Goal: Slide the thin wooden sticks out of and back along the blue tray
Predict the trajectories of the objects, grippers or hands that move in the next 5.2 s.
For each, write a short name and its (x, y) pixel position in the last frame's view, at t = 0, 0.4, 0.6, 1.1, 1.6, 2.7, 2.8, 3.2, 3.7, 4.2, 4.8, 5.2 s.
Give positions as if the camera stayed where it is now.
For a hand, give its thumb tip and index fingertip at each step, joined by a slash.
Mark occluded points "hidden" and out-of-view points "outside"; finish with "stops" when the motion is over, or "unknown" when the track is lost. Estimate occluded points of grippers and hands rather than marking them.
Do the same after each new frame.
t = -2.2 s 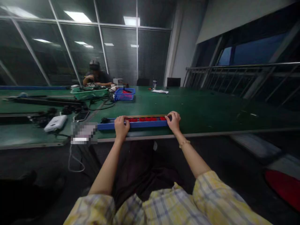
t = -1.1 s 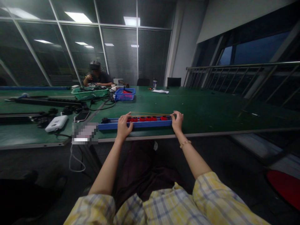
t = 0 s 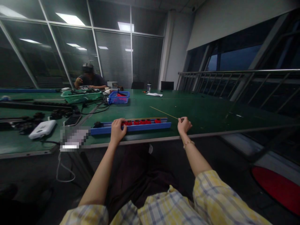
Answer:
thin wooden stick: (165, 113) (167, 117) (166, 117) (166, 119) stops
left hand: (125, 125)/(127, 122) (124, 124)/(126, 122) (124, 124)/(126, 122) (120, 123)/(121, 120) (120, 124)/(121, 119) (121, 124)/(122, 119) (122, 124)/(123, 119) (123, 124)/(124, 120) stops
right hand: (180, 119)/(181, 119) (179, 122)/(179, 121) (179, 123)/(177, 122) (179, 123)/(176, 122) (180, 124)/(177, 122) (170, 120)/(167, 114) (169, 120)/(165, 115) (166, 121)/(164, 121) (167, 121)/(163, 120) (167, 122)/(164, 120) (167, 123)/(165, 120) (169, 121)/(168, 119)

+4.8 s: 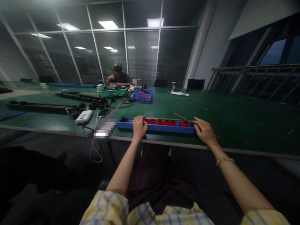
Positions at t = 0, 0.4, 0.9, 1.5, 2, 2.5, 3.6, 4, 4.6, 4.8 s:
thin wooden stick: (169, 119) (171, 119) (173, 120) (173, 119) (186, 109) (190, 119) (189, 121) stops
left hand: (144, 122)/(146, 118) (144, 122)/(146, 118) (144, 122)/(146, 119) (144, 122)/(146, 119) (144, 122)/(146, 119) (145, 124)/(147, 119) (147, 129)/(147, 120) stops
right hand: (195, 126)/(192, 122) (198, 125)/(196, 122) (198, 125)/(201, 126) (201, 125)/(198, 123) (208, 124)/(206, 123) (209, 127)/(207, 127) (206, 129)/(206, 131) (204, 129)/(204, 130) stops

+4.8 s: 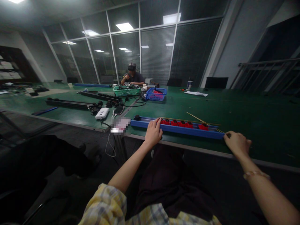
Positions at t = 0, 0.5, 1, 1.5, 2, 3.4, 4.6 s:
thin wooden stick: (189, 121) (189, 121) (189, 121) (189, 121) (189, 121) (193, 116) hidden
right hand: (225, 135)/(226, 136) (228, 134)/(228, 136) (231, 136)/(230, 136) (230, 134)/(229, 136) (230, 129)/(227, 127) (203, 122)/(198, 121) unknown

